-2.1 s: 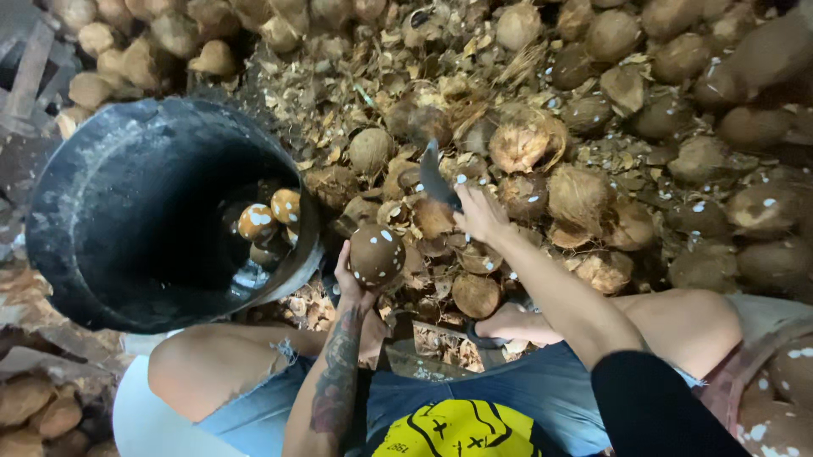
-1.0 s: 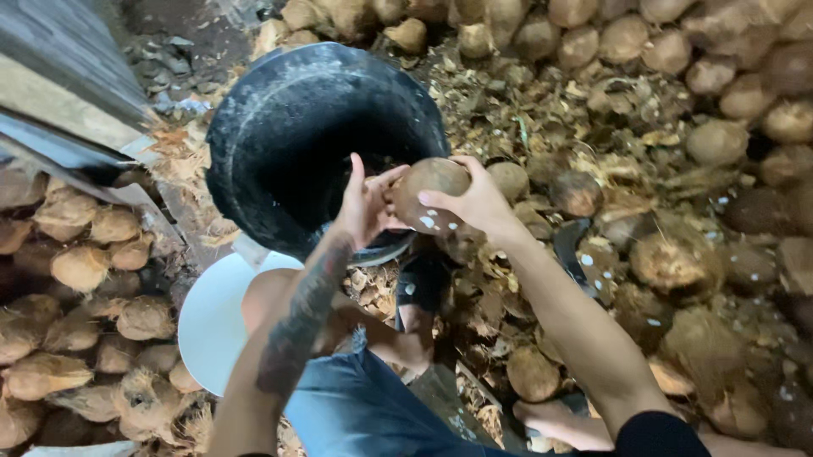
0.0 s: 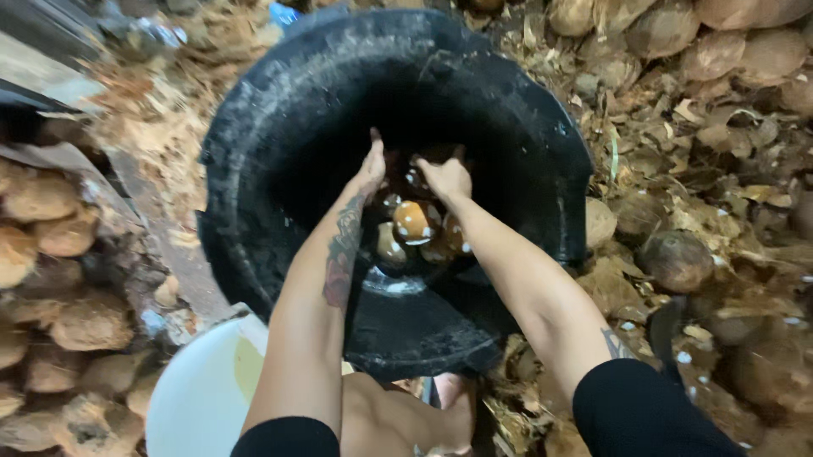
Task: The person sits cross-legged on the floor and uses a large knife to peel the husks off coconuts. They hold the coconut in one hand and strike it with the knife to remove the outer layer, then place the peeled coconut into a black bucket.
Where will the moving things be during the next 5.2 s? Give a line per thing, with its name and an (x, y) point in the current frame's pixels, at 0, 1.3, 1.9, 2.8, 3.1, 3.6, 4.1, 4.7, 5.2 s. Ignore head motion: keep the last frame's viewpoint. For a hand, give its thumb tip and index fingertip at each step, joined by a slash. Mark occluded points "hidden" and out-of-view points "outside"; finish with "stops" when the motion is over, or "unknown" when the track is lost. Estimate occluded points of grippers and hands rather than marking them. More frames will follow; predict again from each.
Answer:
fibrous tan coconut: (570, 444) (570, 444) (570, 444) (570, 444) (570, 444) (570, 444) (560, 440) (607, 438) (571, 401)
left hand: (379, 126)/(391, 145) (384, 136)/(398, 149) (345, 117)/(394, 132) (568, 298)/(564, 277) (569, 308)/(573, 284) (615, 348)/(604, 308) (601, 365)/(595, 347) (610, 409)/(610, 403) (585, 397)/(608, 396)
right hand: (410, 160)/(442, 166) (448, 186)/(449, 164) (571, 196)/(560, 183) (652, 407)/(677, 384) (673, 425)/(701, 416) outside outside/(590, 450) outside (651, 413)/(693, 395)

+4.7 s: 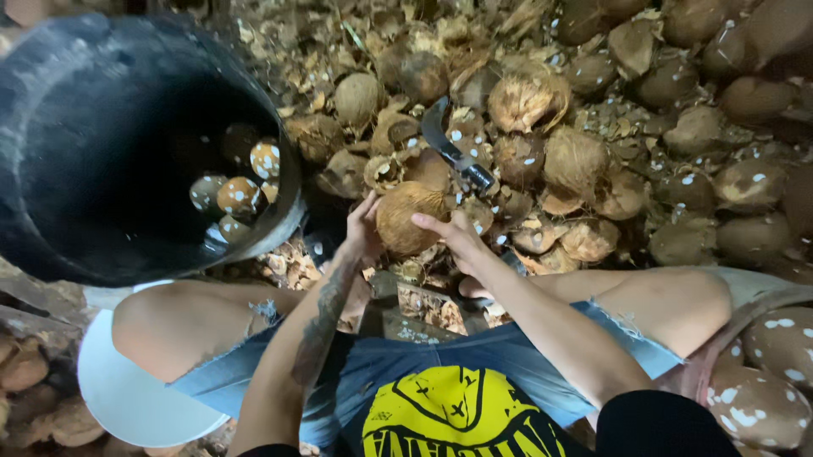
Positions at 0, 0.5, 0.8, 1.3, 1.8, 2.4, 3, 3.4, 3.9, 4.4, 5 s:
large curved knife: (446, 147) (439, 138) (440, 137) (449, 203) (397, 240) (402, 245) (414, 250) (436, 246) (465, 292) (505, 294) (499, 278)
fibrous tan coconut: (410, 217) (368, 210) (353, 207) (354, 206) (346, 210) (355, 217) stops
left hand: (376, 193)/(398, 194) (334, 193)/(365, 185) (317, 193)/(351, 186) (314, 195)/(350, 191) (313, 202)/(344, 195) (327, 204)/(351, 197) (329, 204)/(355, 200) (328, 209)/(353, 202) stops
right hand: (415, 226)/(431, 231) (445, 184)/(464, 152) (449, 193)/(469, 155) (443, 276)/(440, 278) (414, 303)/(420, 302) (425, 308)/(432, 310) (429, 305)/(437, 314) (437, 314)/(437, 328) (425, 315)/(434, 318) (446, 318)/(450, 327) (434, 305)/(437, 314)

